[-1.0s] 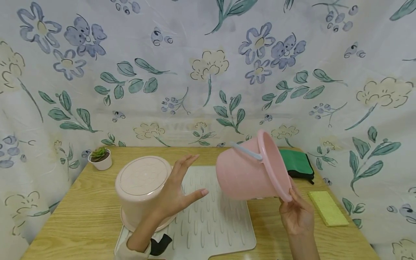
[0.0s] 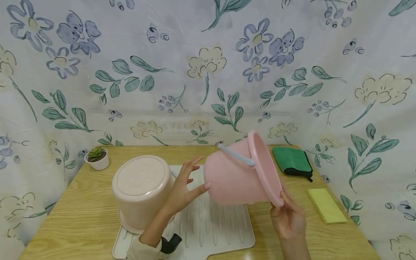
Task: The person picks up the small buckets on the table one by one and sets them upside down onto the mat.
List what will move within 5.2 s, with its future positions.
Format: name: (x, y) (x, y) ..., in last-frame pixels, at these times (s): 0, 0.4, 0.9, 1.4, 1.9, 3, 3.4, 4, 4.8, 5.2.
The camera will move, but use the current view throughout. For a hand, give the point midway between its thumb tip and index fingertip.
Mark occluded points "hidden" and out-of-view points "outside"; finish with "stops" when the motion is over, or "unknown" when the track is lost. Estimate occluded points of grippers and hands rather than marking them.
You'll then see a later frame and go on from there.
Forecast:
pink bucket with blue handle: (242, 173) (239, 175) (233, 175) (226, 176) (228, 176) (235, 169) (230, 163) (210, 161) (206, 172) (208, 179)
left hand: (202, 170) (202, 170) (195, 168) (187, 169) (190, 171) (200, 167) (205, 168) (197, 171) (197, 179) (203, 181)
right hand: (275, 184) (272, 186) (266, 189) (260, 194) (258, 198) (258, 194) (255, 189) (249, 184) (245, 194) (241, 206)

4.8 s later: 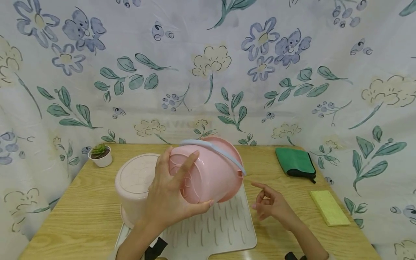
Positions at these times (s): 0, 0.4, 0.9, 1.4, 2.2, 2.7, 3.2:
pink bucket with blue handle: (210, 172) (212, 178) (212, 184) (214, 189) (216, 190) (217, 190) hidden
left hand: (200, 179) (206, 181) (211, 182) (214, 184) (224, 182) (231, 177) unknown
right hand: (248, 194) (243, 206) (243, 212) (242, 216) stops

